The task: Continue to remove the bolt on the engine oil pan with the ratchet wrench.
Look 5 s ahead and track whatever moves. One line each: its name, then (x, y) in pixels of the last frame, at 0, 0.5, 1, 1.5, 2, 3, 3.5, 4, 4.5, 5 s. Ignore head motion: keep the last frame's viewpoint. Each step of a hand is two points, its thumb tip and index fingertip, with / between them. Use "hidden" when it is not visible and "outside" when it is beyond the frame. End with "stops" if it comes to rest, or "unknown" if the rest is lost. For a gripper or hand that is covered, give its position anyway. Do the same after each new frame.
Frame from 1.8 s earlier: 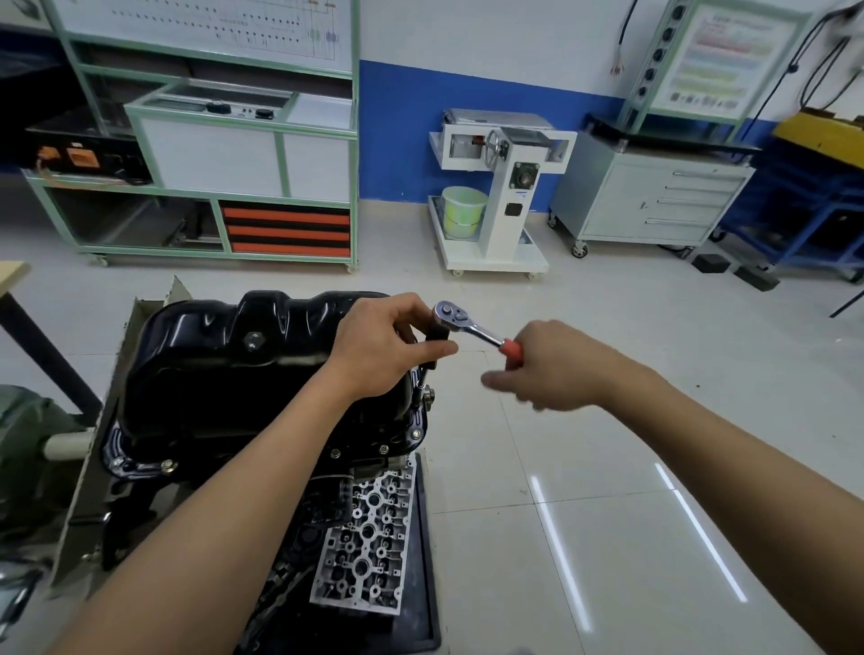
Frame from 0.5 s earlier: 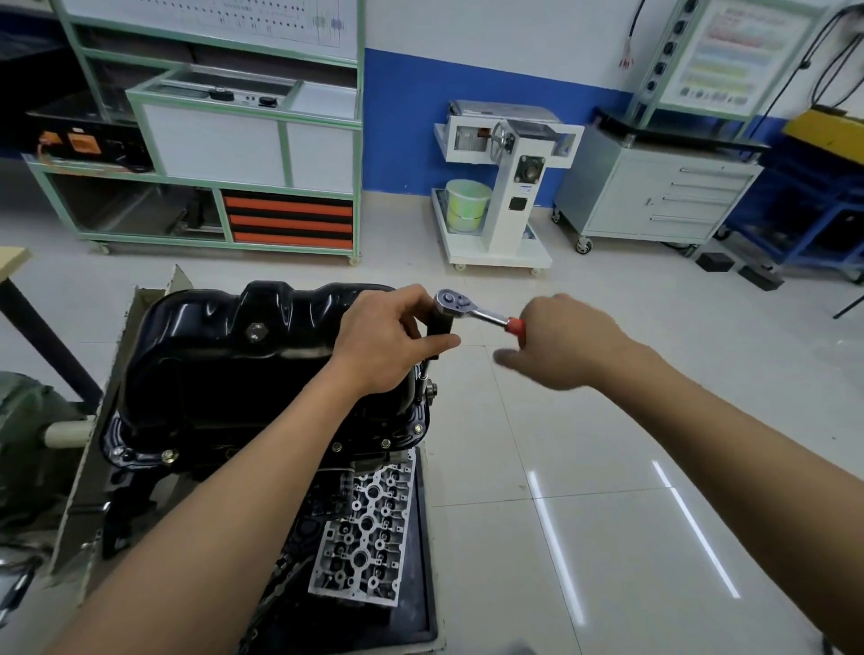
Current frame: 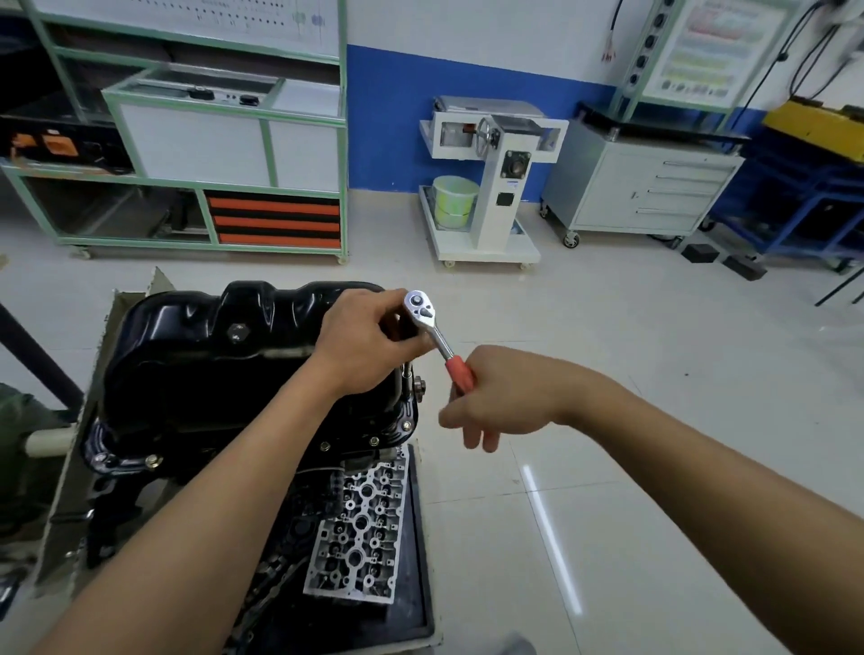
ratchet wrench with red handle and socket extension: (437, 336) (451, 297) (429, 331) (448, 297) (455, 317) (457, 305) (455, 338) (446, 319) (542, 298) (541, 309)
left hand: (441, 336)/(427, 326) (436, 352)/(424, 335) (445, 320)/(401, 322) (416, 348)/(429, 327) (443, 333)/(417, 323) (430, 342)/(427, 329) (442, 338)/(432, 343) (412, 392)/(411, 338) (412, 376)/(403, 376) (423, 374)/(410, 373)
right hand: (448, 413)/(462, 429) (487, 279)/(478, 284) (400, 407)/(460, 431) (508, 297)/(493, 296) (464, 370)/(504, 375) (515, 316)/(500, 317) (420, 365)/(428, 371) (412, 322)/(418, 324) (519, 303)/(528, 312) (525, 311)/(527, 324)

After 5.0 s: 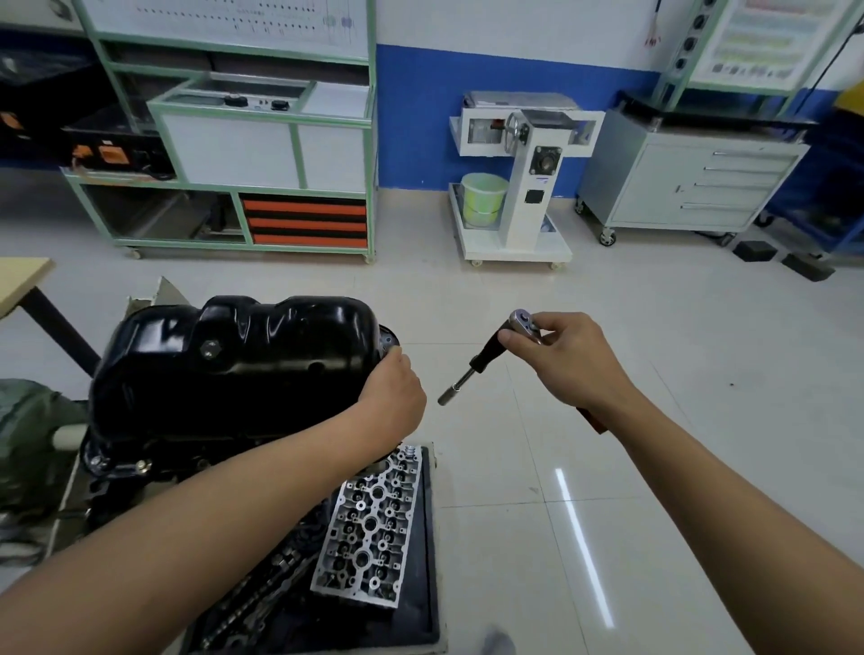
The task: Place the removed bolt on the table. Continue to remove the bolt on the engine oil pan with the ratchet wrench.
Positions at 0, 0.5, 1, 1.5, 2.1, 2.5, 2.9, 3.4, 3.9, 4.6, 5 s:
ratchet wrench with red handle and socket extension: (522, 328) (492, 192) outside outside outside outside outside (249, 342) (407, 386) (388, 385) (408, 398)
small metal bolt: hidden (308, 329) outside outside outside outside outside hidden hidden hidden hidden
left hand: (409, 388)/(399, 386) (349, 342)/(355, 335) outside outside outside outside outside (249, 385)/(278, 348) (402, 405)/(405, 397) (383, 408)/(353, 399) (400, 427)/(413, 398)
right hand: (505, 330)/(508, 343) (464, 181)/(463, 209) outside outside outside outside outside (187, 367)/(188, 408) (375, 394)/(392, 405) (359, 378)/(365, 407) (358, 436)/(413, 405)

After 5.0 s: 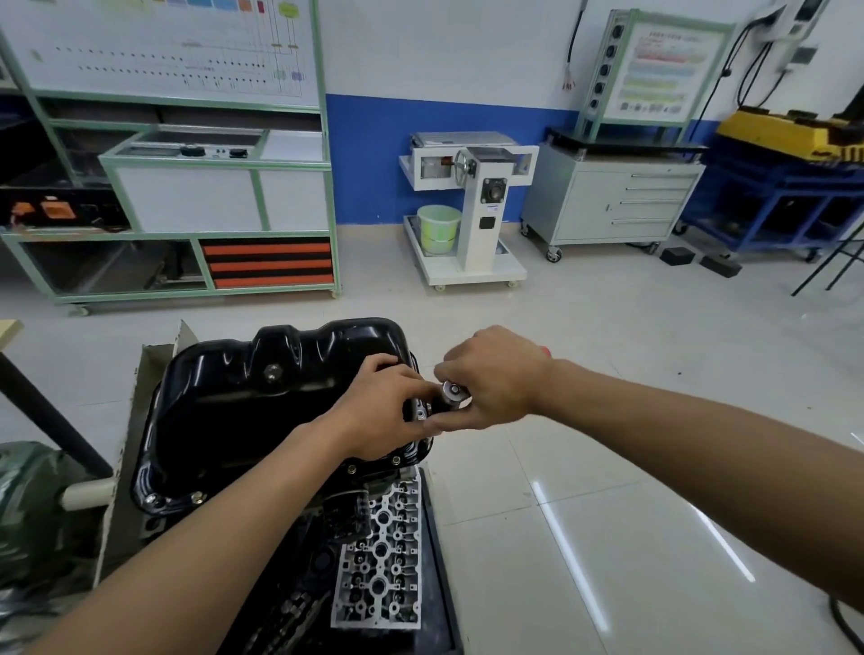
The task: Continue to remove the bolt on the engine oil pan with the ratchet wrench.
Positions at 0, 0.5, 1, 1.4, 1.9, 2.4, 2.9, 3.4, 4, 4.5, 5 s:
ratchet wrench with red handle and socket extension: (455, 392) (453, 381) (455, 380) (453, 363) (469, 366) (440, 339) (436, 380) (461, 364) (467, 367) (450, 376) (441, 354)
left hand: (446, 420)/(451, 395) (451, 409)/(431, 407) (463, 415)/(452, 395) (452, 394)/(441, 387) (456, 389)/(441, 370) (441, 385)/(445, 376) (446, 383)/(447, 383) (439, 393)/(450, 377) (446, 389)/(449, 373) (440, 392)/(447, 373) (439, 393)/(449, 377)
right hand: (425, 424)/(466, 392) (429, 405)/(448, 401) (481, 363)/(445, 373) (467, 365)/(481, 382) (486, 378)/(504, 389) (473, 332)/(441, 319) (417, 417)/(468, 429) (492, 366)/(507, 365) (472, 372)/(505, 367) (440, 403)/(486, 391) (461, 336)/(442, 345)

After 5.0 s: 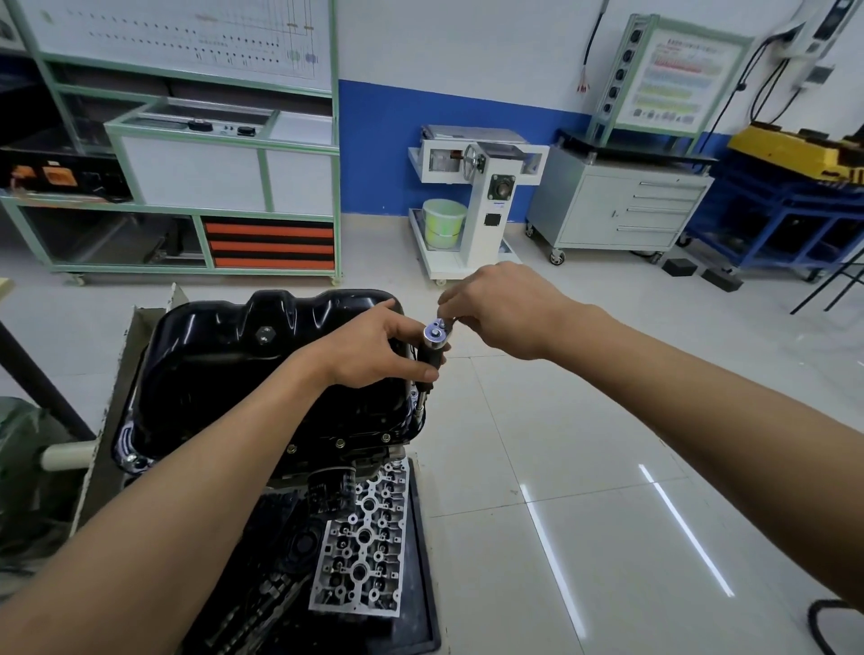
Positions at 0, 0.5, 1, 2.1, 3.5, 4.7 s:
ratchet wrench with red handle and socket extension: (440, 328) (444, 344) (444, 342) (441, 344) (441, 326) (457, 344)
right hand: (462, 310)/(441, 319) (434, 365)/(470, 355) (466, 327)/(422, 344) (468, 329)/(444, 347) (477, 304)/(427, 304) (495, 339)/(485, 340)

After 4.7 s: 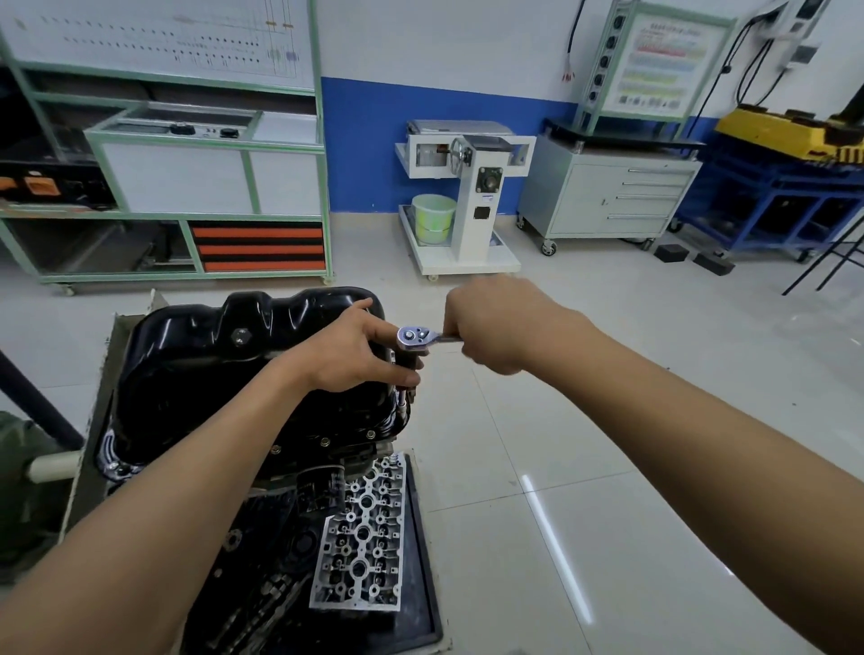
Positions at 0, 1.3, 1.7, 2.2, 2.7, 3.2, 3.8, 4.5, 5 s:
ratchet wrench with red handle and socket extension: (433, 338) (437, 338) (414, 325) (416, 358) (411, 329) (425, 337) (424, 328) (422, 346) (431, 333)
left hand: (419, 377)/(425, 356) (420, 374)/(427, 356) (421, 374)/(417, 361) (417, 366)/(416, 350) (419, 379)/(420, 365) (440, 365)/(433, 356) (419, 373)/(424, 357) (429, 365)/(421, 355) (419, 366)/(423, 351)
right hand: (471, 331)/(461, 333) (461, 335)/(446, 334) (436, 326)/(402, 317) (391, 377)/(444, 379) (455, 317)/(414, 319) (411, 349)/(457, 344) (448, 318)/(427, 314) (399, 359)/(449, 363) (444, 337)/(461, 333)

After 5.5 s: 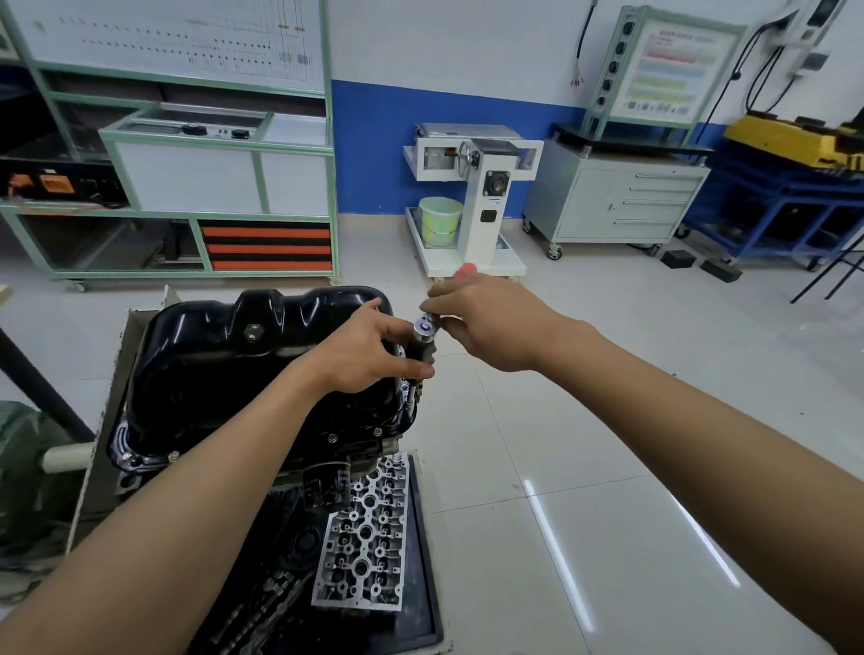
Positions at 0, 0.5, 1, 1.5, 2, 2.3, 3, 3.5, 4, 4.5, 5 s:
ratchet wrench with red handle and socket extension: (429, 323) (430, 349) (428, 327) (441, 340) (439, 330) (424, 324) (432, 342) (422, 328) (432, 341) (441, 334) (437, 326)
right hand: (444, 318)/(432, 324) (409, 368)/(462, 381) (465, 321)/(410, 312) (429, 353)/(476, 355) (450, 334)/(463, 334) (474, 309)/(421, 313) (402, 362)/(456, 366) (457, 317)/(407, 314) (406, 362)/(459, 370) (470, 320)/(443, 319) (440, 333)/(470, 332)

